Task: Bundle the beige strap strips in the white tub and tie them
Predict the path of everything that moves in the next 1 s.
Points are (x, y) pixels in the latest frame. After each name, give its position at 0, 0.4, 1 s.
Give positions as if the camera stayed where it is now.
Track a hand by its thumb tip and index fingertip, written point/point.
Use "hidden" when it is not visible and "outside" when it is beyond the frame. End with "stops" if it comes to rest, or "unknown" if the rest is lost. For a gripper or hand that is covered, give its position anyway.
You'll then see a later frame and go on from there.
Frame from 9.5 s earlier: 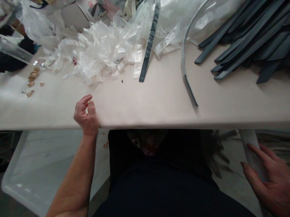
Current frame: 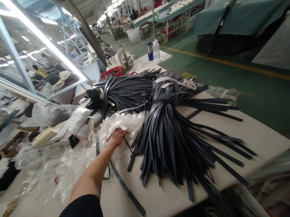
thin black tie strip: (126, 142) (108, 137) hidden
left hand: (125, 136)/(129, 134) (93, 131)/(100, 128) unknown

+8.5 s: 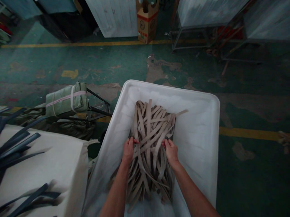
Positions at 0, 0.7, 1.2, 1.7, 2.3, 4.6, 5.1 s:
bundle of beige strap strips: (150, 148) (148, 140) (149, 141) (148, 142) (146, 147) (148, 145) (149, 145)
thin black tie strip: hidden (144, 135) (144, 143) (143, 144) (142, 145) (139, 145) (129, 133)
left hand: (132, 137)/(135, 142) (144, 138)/(143, 137) (155, 141)/(156, 139) unknown
right hand: (165, 139)/(162, 142) (151, 138)/(151, 142) (158, 137)/(157, 139) (160, 137)/(157, 138) (175, 148)/(177, 145) (170, 137)/(168, 137) (172, 135)/(172, 137)

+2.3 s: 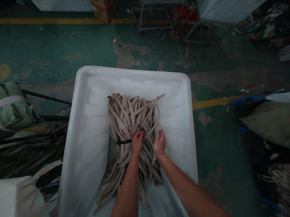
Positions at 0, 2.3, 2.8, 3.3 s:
bundle of beige strap strips: (131, 142) (133, 138) (133, 139) (133, 135)
thin black tie strip: (127, 142) (123, 142) (108, 133) (133, 135)
right hand: (159, 134)/(160, 130) (153, 124)/(151, 124) (155, 123)/(155, 125) (134, 137)/(134, 138)

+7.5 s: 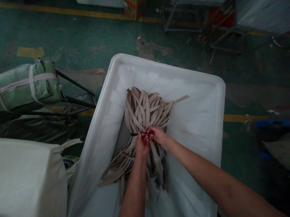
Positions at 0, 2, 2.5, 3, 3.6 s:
left hand: (140, 132)/(144, 134) (148, 132)/(148, 130) (154, 139)/(156, 137) (151, 135)/(153, 136) (150, 137)/(149, 137)
right hand: (148, 127)/(149, 131) (151, 134)/(152, 138) unknown

